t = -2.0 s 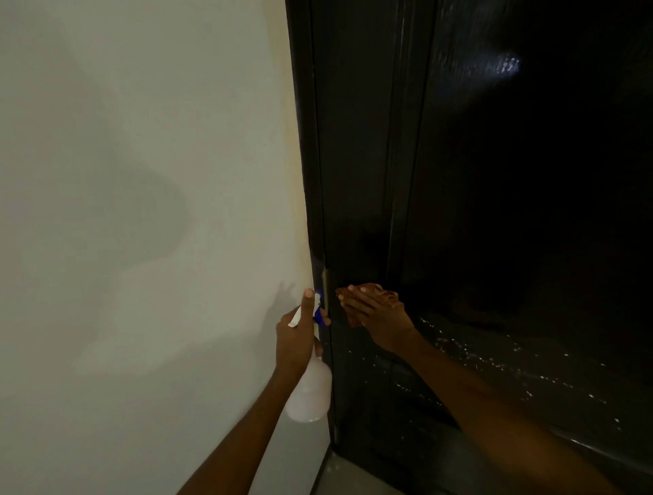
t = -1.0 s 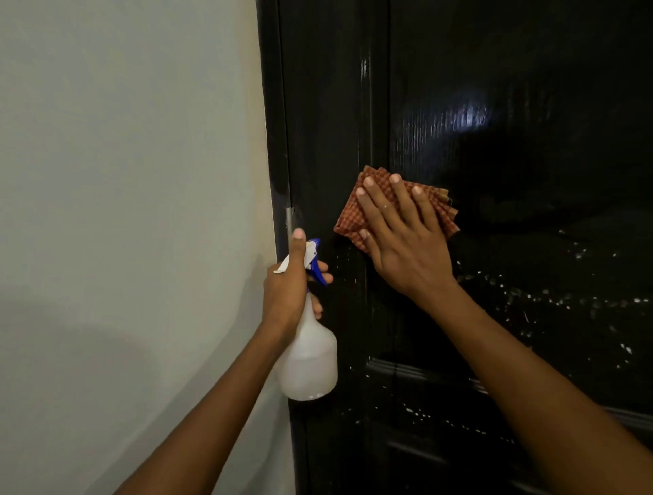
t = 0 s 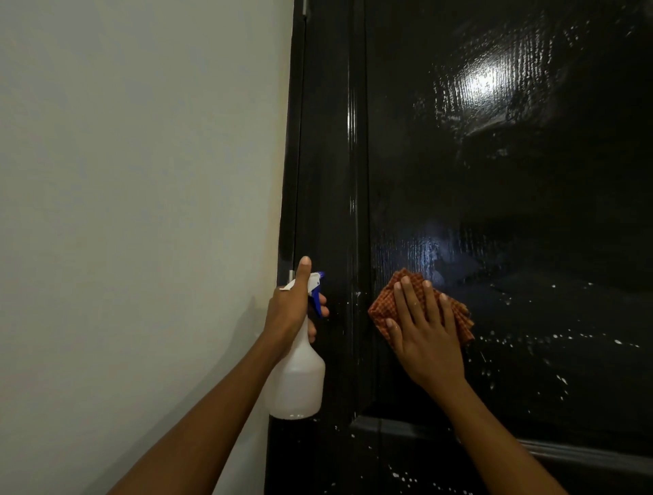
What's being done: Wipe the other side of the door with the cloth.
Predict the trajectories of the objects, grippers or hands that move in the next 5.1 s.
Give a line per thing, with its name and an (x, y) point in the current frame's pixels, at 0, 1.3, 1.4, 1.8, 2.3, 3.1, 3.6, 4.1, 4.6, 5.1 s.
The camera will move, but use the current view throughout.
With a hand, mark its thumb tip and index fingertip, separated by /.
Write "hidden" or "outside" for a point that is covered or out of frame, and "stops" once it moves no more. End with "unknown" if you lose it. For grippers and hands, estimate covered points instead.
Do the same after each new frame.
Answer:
white spray bottle with blue trigger: (299, 358) (264, 414) (262, 420) (260, 435) (257, 433) outside outside outside outside outside
red checkered cloth: (418, 307) (341, 274) (333, 264) (322, 354) (323, 257) (308, 389) (351, 367) (384, 407) (447, 449) (470, 366)
left hand: (304, 264)/(319, 296) (266, 303)/(286, 331) (263, 311)/(285, 338) (260, 324)/(282, 350) (258, 328)/(281, 358) (237, 428)/(261, 458) (247, 432)/(273, 464) (279, 397)/(301, 431) (299, 410)/(320, 450) (342, 388)/(360, 428)
right hand: (393, 326)/(405, 288) (316, 284)/(331, 249) (309, 276)/(321, 243) (302, 373)/(296, 336) (299, 270)/(306, 240) (285, 413)/(280, 374) (332, 379)/(328, 341) (360, 427)/(358, 386) (428, 468)/(425, 419) (442, 359)/(463, 327)

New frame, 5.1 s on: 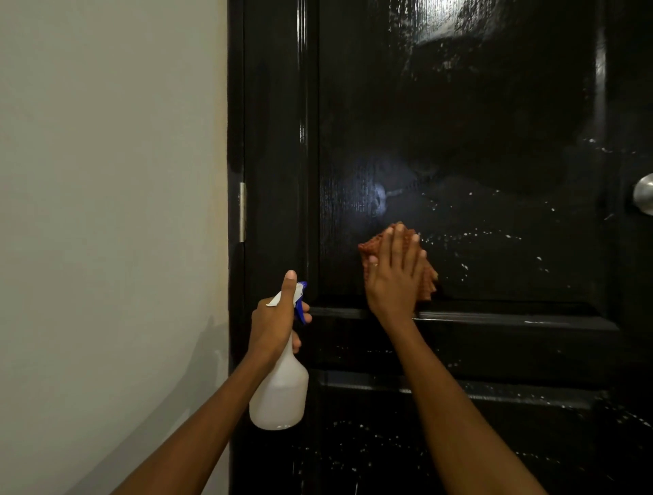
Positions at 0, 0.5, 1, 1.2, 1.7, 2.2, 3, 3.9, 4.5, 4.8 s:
white spray bottle with blue trigger: (284, 367) (324, 340) (360, 274) (350, 273) (318, 274) (308, 274) (399, 300) (359, 353) (307, 374) (298, 385)
red checkered cloth: (398, 261) (511, 248) (478, 264) (473, 268) (416, 180) (458, 191) (578, 225) (536, 301) (406, 318) (445, 333)
left hand: (290, 277)/(306, 310) (330, 251)/(345, 285) (374, 183)/(383, 223) (359, 180)/(371, 221) (328, 181)/(342, 214) (315, 176)/(334, 215) (409, 204)/(423, 243) (361, 263)/(378, 300) (294, 291)/(316, 316) (291, 302)/(310, 326)
right hand: (376, 257)/(396, 231) (480, 242)/(503, 216) (451, 267)/(472, 240) (446, 261)/(474, 238) (395, 184)/(408, 150) (433, 175)/(464, 157) (552, 209)/(589, 186) (504, 281)/(543, 269) (399, 335)/(387, 308) (418, 340)/(424, 310)

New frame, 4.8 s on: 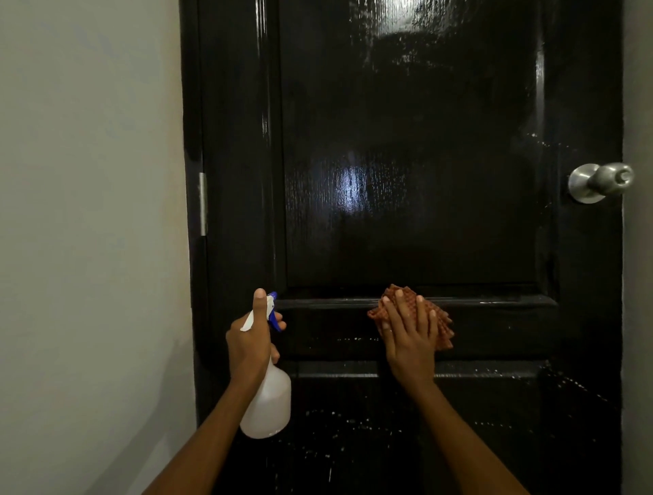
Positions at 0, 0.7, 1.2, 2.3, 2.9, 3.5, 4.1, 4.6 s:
white spray bottle with blue trigger: (269, 378) (253, 396) (214, 379) (242, 433) (230, 461) outside outside outside
red checkered cloth: (410, 317) (396, 322) (287, 262) (424, 327) (308, 364) (272, 348) (258, 395) (302, 350)
left hand: (259, 295)/(280, 318) (239, 310)/(260, 333) (199, 290)/(223, 314) (234, 344)/(254, 367) (223, 368)/(241, 389) (196, 406)/(219, 430) (184, 449)/(208, 468) (201, 445)/(221, 464)
right hand: (385, 326)/(390, 297) (370, 328)/(376, 301) (266, 273)/(273, 240) (394, 324)/(405, 300) (303, 383)/(293, 350) (249, 371)/(246, 336) (254, 409)/(237, 379) (284, 370)/(285, 335)

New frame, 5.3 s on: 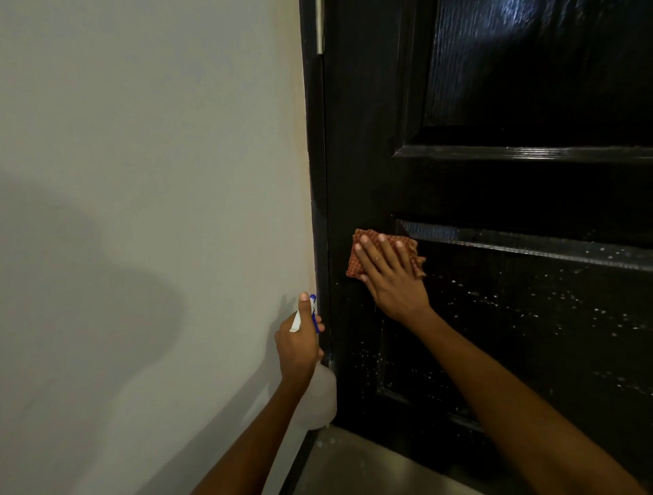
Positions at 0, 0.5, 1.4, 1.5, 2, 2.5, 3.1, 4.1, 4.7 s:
white spray bottle with blue trigger: (319, 376) (313, 415) (311, 379) (313, 379) (345, 358) (350, 353) (326, 345) (412, 346) (474, 336)
red checkered cloth: (384, 255) (357, 342) (345, 284) (352, 295) (435, 227) (505, 266) (409, 256) (577, 278) outside
left hand: (299, 300)/(318, 321) (293, 343)/(309, 356) (292, 304)/(313, 325) (295, 304)/(315, 324) (336, 278)/(353, 300) (343, 269)/(359, 290) (318, 263)/(339, 285) (418, 261)/(433, 290) (487, 244)/(500, 281)
right hand: (361, 273)/(361, 240) (360, 358)/(338, 332) (344, 304)/(323, 279) (352, 316)/(331, 290) (421, 246)/(418, 211) (481, 254)/(521, 236) (392, 283)/(393, 240) (547, 263)/(586, 242) outside

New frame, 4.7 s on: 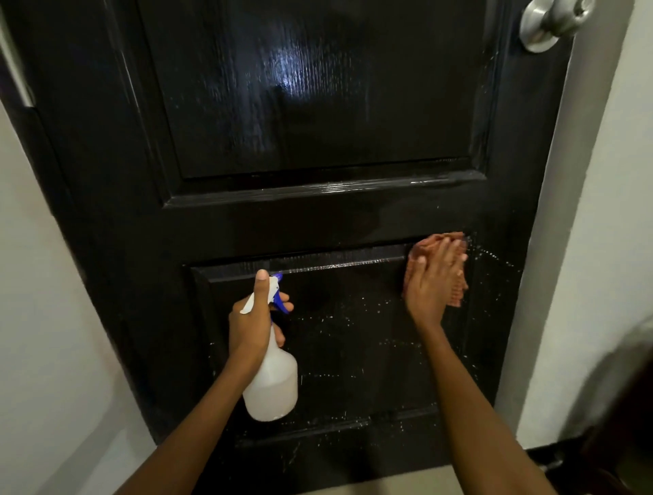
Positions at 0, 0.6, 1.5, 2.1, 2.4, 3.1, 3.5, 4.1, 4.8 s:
white spray bottle with blue trigger: (272, 359) (275, 350) (331, 278) (344, 269) (346, 272) (335, 266) (332, 274) (371, 246) (398, 185)
red checkered cloth: (437, 268) (369, 245) (478, 202) (439, 206) (481, 206) (455, 221) (388, 200) (482, 183) (494, 148)
left hand: (261, 276)/(286, 301) (266, 260)/(292, 288) (328, 181)/(350, 218) (349, 173)/(366, 212) (353, 175)/(366, 214) (337, 164)/(354, 214) (335, 174)/(354, 215) (391, 132)/(403, 182) (431, 61)/(434, 126)
right hand: (421, 258)/(446, 243) (348, 257)/(359, 223) (456, 201)/(464, 177) (423, 208)/(427, 178) (465, 197)/(485, 175) (429, 213)/(452, 190) (376, 210)/(378, 178) (466, 161)/(486, 138) (478, 134)/(494, 111)

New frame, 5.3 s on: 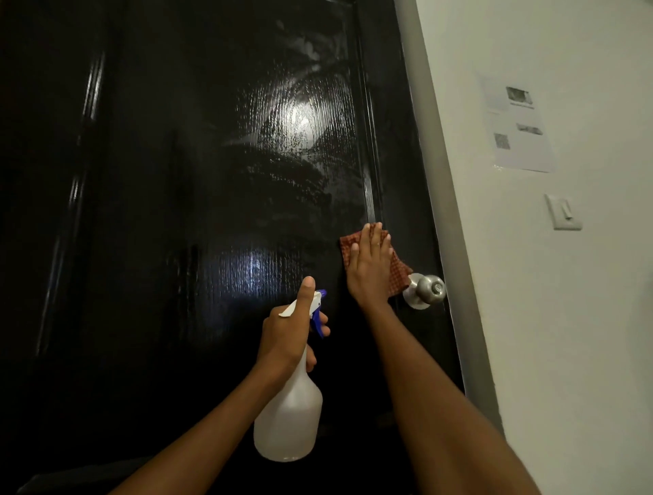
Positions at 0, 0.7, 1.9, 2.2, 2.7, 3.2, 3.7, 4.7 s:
white spray bottle with blue trigger: (295, 389) (302, 348) (326, 426) (332, 435) (288, 374) (296, 301) (300, 345) (336, 460)
red checkered cloth: (373, 263) (398, 246) (437, 341) (445, 390) (374, 297) (412, 238) (403, 248) (425, 398)
left hand: (308, 275)/(325, 322) (310, 242)/(328, 287) (338, 308)/(357, 354) (341, 317)/(361, 363) (297, 268)/(318, 313) (308, 199)/(327, 241) (311, 239)/(332, 284) (344, 341)/(363, 384)
right hand: (356, 239)/(370, 221) (382, 226)/(408, 216) (421, 320)/(447, 310) (428, 367)/(456, 358) (353, 287)/(370, 262) (401, 203)/(428, 206) (379, 230)/(400, 212) (401, 396)/(412, 364)

